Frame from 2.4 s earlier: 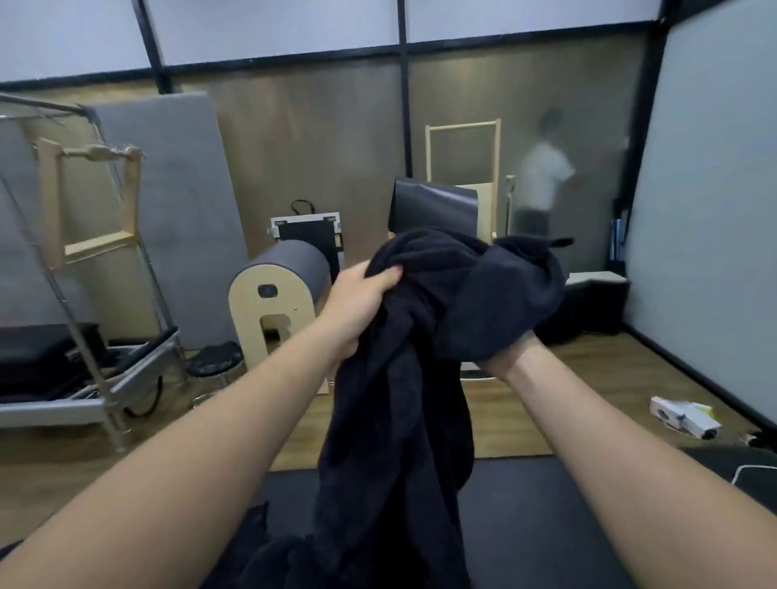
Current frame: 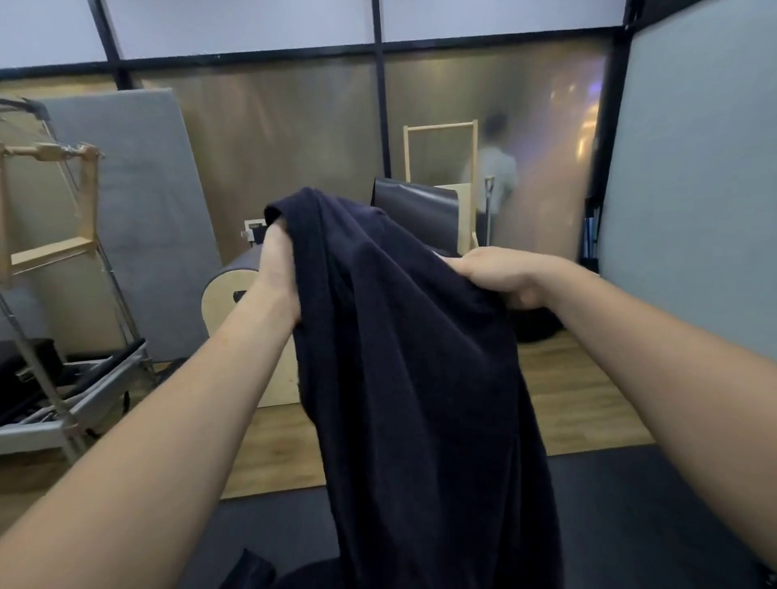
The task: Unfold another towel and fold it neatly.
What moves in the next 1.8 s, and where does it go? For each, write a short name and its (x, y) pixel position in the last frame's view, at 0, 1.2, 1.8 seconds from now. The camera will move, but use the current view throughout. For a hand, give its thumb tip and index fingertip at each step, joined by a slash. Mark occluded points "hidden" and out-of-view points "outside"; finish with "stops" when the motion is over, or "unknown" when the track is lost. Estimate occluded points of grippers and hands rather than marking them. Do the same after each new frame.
dark navy towel with logo: (419, 401) (462, 360) (440, 382)
left hand: (310, 213)/(335, 229) (274, 296)/(267, 273) (302, 337)/(317, 336)
right hand: (420, 261)/(436, 299) (506, 145)/(494, 138) (525, 220)/(522, 228)

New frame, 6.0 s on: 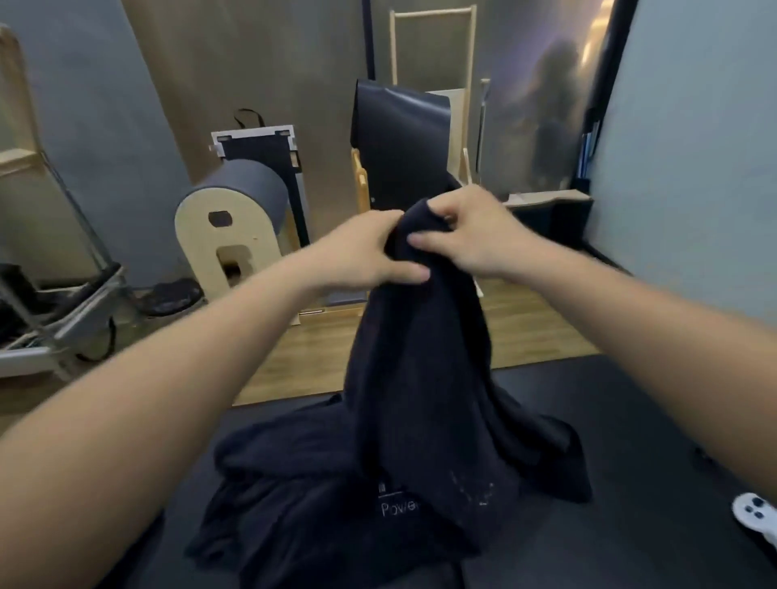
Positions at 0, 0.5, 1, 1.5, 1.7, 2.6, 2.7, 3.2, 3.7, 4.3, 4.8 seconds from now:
dark navy towel with logo: (407, 431) (389, 389) (318, 427) (353, 469) (357, 448) (342, 508) (313, 476) (338, 495) (331, 495) (325, 493) (325, 499)
left hand: (432, 276)/(426, 243) (371, 127)/(402, 109) (155, 240)/(168, 231) (361, 375)/(376, 373) (399, 320)/(407, 323) (351, 470)/(380, 411) (373, 514)/(384, 487) (308, 511)/(315, 531) (329, 546)/(342, 522) (424, 501)/(415, 503) (362, 522)/(364, 534)
right hand: (410, 241)/(413, 245) (426, 317)/(425, 308) (436, 330)/(432, 329) (385, 396)/(386, 393) (400, 391)/(408, 391) (378, 456)/(356, 454) (391, 496)/(369, 486) (509, 474)/(482, 431) (515, 438)/(490, 423) (572, 541)/(555, 539) (426, 543)/(410, 540)

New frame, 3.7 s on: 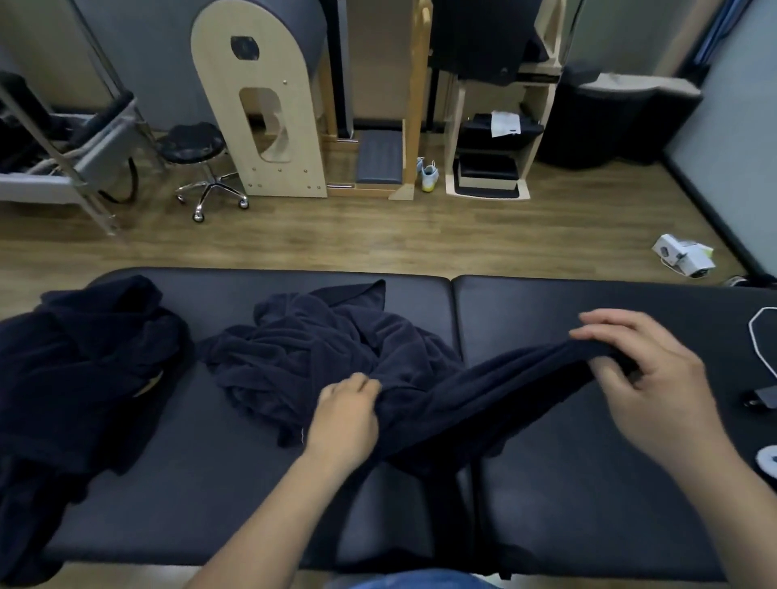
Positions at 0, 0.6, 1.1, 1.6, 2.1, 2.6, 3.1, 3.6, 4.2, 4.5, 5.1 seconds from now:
dark navy towel with logo: (370, 376) (365, 374) (367, 382) (362, 385) (369, 376) (359, 386) (367, 394) (383, 376) (389, 411) (455, 303) (552, 108)
left hand: (359, 418)/(373, 399) (456, 395)/(445, 394) (396, 405)/(398, 416) (415, 427)/(398, 425) (447, 410)/(443, 415) (449, 426)/(432, 422) (446, 445)/(434, 444) (484, 387)/(499, 388) (424, 319)/(429, 308) (419, 268)/(429, 273) outside
right hand: (602, 361)/(579, 340) (676, 490)/(645, 479) (486, 451)/(473, 447) (482, 505)/(469, 494) (555, 521)/(550, 513) (443, 498)/(444, 495) (491, 542)/(495, 541) (496, 428)/(501, 420) (443, 272)/(449, 272) outside outside

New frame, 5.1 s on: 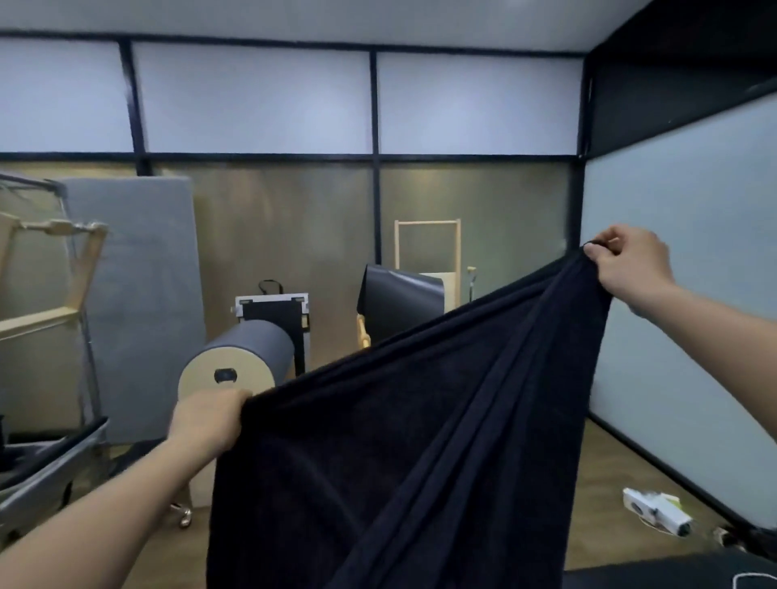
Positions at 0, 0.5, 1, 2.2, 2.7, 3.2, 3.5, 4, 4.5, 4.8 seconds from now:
dark navy towel with logo: (425, 461) (500, 507) (458, 515) hidden hidden outside (360, 540) (343, 510) (369, 512) (359, 513)
left hand: (255, 401)/(271, 399) (451, 332)/(435, 321) (445, 303)/(454, 310) unknown
right hand: (585, 247)/(586, 248) (451, 288)/(454, 287) (453, 328)/(472, 325) unknown

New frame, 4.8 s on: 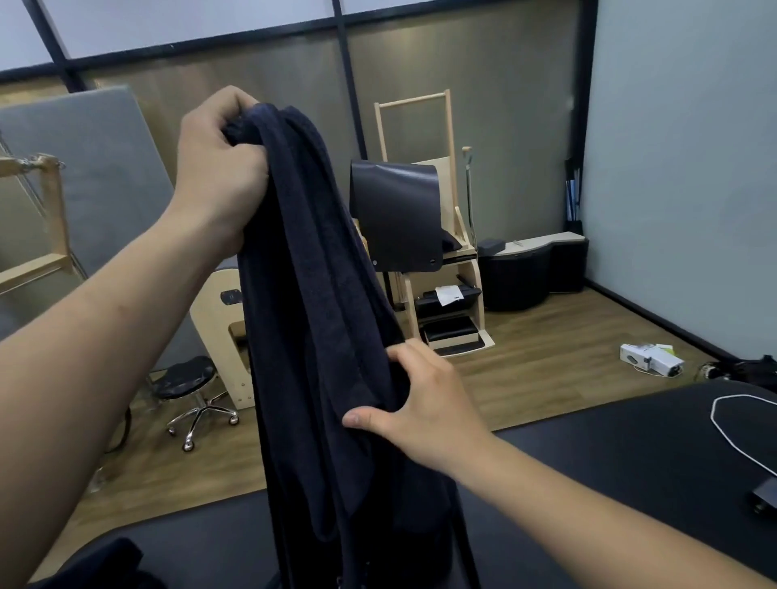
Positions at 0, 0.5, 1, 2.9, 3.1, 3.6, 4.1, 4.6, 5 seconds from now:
dark navy towel with logo: (334, 389) (329, 383) (331, 387) (381, 469) (378, 511) (388, 573) outside outside outside
left hand: (281, 151)/(265, 139) (277, 149)/(262, 137) (243, 175)/(235, 165) (135, 362)/(143, 379) (140, 410)/(137, 425) (319, 537)/(336, 538) outside outside outside
right hand: (341, 418)/(373, 360) (356, 384)/(363, 356) (391, 346)/(395, 345) unknown

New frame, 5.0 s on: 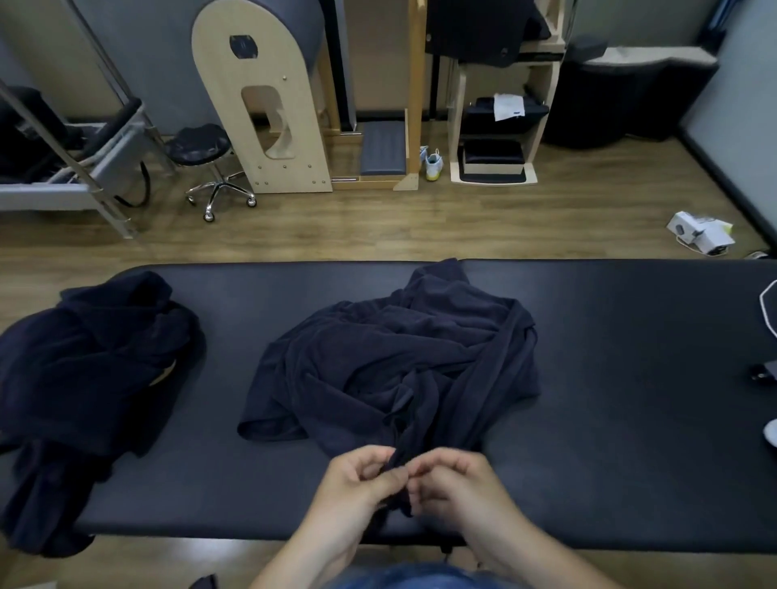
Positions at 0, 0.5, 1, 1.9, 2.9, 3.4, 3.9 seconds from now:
dark navy towel with logo: (395, 370) (393, 379) (396, 367) outside outside outside outside
left hand: (417, 478)/(415, 472) (421, 519)/(434, 514) (409, 461)/(434, 447) outside unknown
right hand: (414, 482)/(403, 479) (432, 483)/(440, 482) (414, 424)/(407, 393) outside unknown

